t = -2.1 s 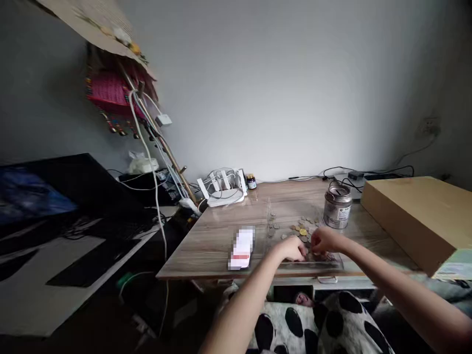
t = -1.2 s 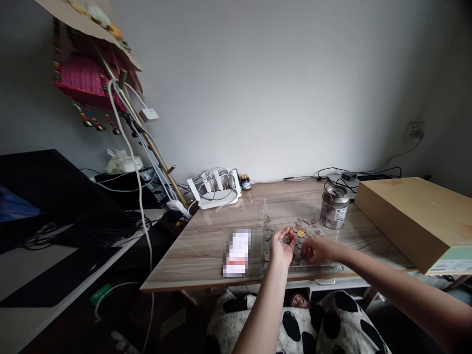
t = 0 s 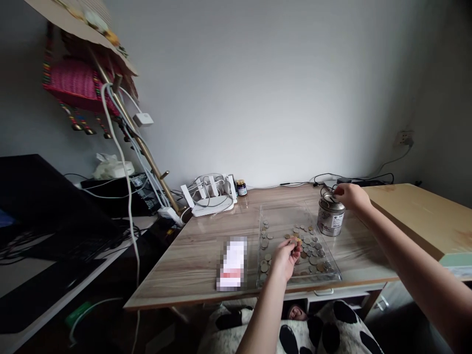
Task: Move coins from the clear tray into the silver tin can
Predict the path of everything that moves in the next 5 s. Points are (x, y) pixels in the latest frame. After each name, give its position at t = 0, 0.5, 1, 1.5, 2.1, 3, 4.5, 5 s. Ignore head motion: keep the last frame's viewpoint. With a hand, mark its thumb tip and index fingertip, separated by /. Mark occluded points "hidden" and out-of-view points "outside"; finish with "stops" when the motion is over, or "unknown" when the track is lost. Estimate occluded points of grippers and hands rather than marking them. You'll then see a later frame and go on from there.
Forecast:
right hand: (334, 198)/(332, 196) (311, 214)/(308, 213) (328, 193)/(328, 193) (321, 201)/(330, 190) (297, 237)/(295, 230) (334, 199)/(332, 197) (318, 202)/(319, 203) (309, 215)/(306, 214)

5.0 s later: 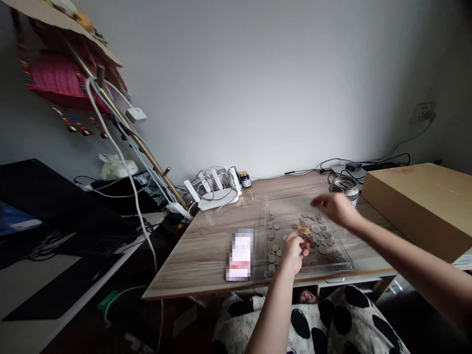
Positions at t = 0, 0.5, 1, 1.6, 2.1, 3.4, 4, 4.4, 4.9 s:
left hand: (306, 237)/(307, 230) (309, 240)/(309, 230) (309, 234)/(306, 227) (308, 238)/(309, 229) (311, 233)/(306, 225) (294, 226)/(303, 226) (288, 225)/(295, 223) (283, 225)/(295, 221) (298, 229)/(303, 225)
right hand: (316, 203)/(313, 202) (347, 183)/(343, 182) (307, 224)/(308, 225) (343, 178)/(339, 177) (318, 213)/(314, 212) (305, 227)/(303, 222) (339, 183)/(337, 179) (299, 250)/(296, 253) (347, 182)/(344, 181)

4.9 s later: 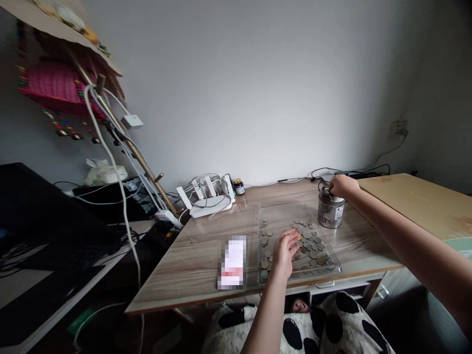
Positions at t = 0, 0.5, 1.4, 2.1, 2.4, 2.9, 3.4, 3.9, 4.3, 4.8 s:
handful of coins: hidden hidden hidden hidden (277, 254) (296, 242) (295, 242) (297, 243) (299, 242) (295, 239)
left hand: (290, 234)/(295, 230) (285, 255)/(288, 240) (282, 274)/(285, 267) (282, 276)/(286, 273) (283, 249)/(285, 247) (297, 238)/(300, 235) (299, 239)/(299, 237) (298, 239)/(300, 235) (300, 243)/(301, 236) (301, 240)/(298, 232)
right hand: (334, 189)/(332, 189) (290, 255)/(285, 235) (298, 271)/(286, 264) (298, 272)/(292, 275) (294, 251)/(290, 254) (305, 217)/(304, 219) (331, 187)/(332, 188) (304, 221)/(303, 220) (337, 190)/(336, 191) (300, 233)/(298, 227)

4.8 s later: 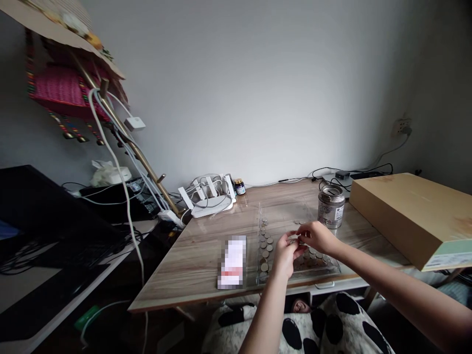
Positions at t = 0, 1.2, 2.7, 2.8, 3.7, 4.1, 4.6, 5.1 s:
handful of coins: hidden hidden hidden hidden hidden hidden (291, 254) (291, 264)
gold coin: hidden hidden hidden hidden hidden (295, 243) (299, 261) hidden
silver coin: hidden (298, 236) (331, 188) (329, 188) hidden hidden hidden hidden
left hand: (300, 240)/(297, 233) (299, 240)/(297, 232) (291, 234)/(295, 233) (289, 234)/(293, 232) (288, 232)/(297, 232) (296, 252)/(294, 236) (292, 267)/(294, 255) (290, 273)/(292, 269)
right hand: (299, 234)/(297, 227) (299, 232)/(298, 230) (334, 188)/(333, 188) (334, 189)/(333, 188) (333, 187)/(332, 187) (308, 224)/(306, 221) (306, 271)/(298, 250) (303, 269)/(297, 266)

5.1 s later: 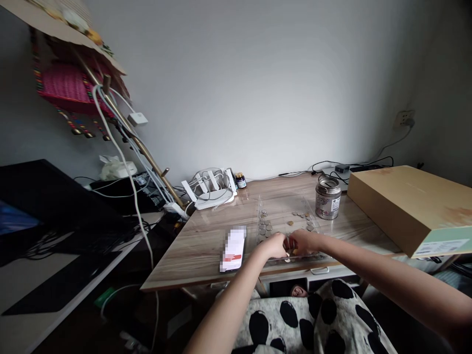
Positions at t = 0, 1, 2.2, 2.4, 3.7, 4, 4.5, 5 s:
handful of coins: (287, 250) (289, 222) (288, 230) (287, 231) hidden hidden hidden hidden
left hand: (285, 258)/(287, 254) (292, 225)/(289, 224) (284, 223)/(288, 222) (279, 222)/(284, 220) (278, 243)/(281, 237) (287, 254)/(288, 248) (286, 257)/(292, 248) (282, 257)/(287, 257)
right hand: (298, 255)/(292, 253) (329, 177)/(327, 174) (328, 180)/(328, 179) (306, 198)/(304, 197) (291, 242)/(290, 235) (309, 254)/(303, 250) (313, 251)/(313, 252) (322, 250)/(318, 254)

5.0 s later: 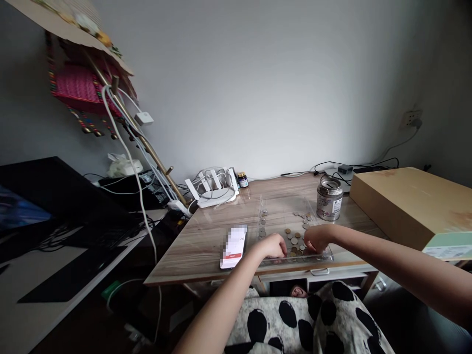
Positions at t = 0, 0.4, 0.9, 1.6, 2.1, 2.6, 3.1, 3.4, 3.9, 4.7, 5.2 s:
left hand: (282, 257)/(287, 257) (279, 259)/(282, 258) (291, 221)/(292, 220) (295, 230)/(298, 226) (300, 226)/(301, 225) (295, 220)/(295, 227) (290, 222)/(297, 224) (298, 227)/(300, 223) (297, 226)/(296, 223) (297, 226)/(300, 223) (293, 225)/(296, 223)
right hand: (323, 251)/(318, 255) (323, 252)/(321, 254) (293, 220)/(295, 224) (331, 181)/(328, 182) (298, 218)/(298, 215) (331, 181)/(332, 181) (293, 229)/(296, 231) (297, 224)/(300, 228) (326, 182)/(327, 182) (300, 226)/(299, 226) (331, 180)/(332, 180)

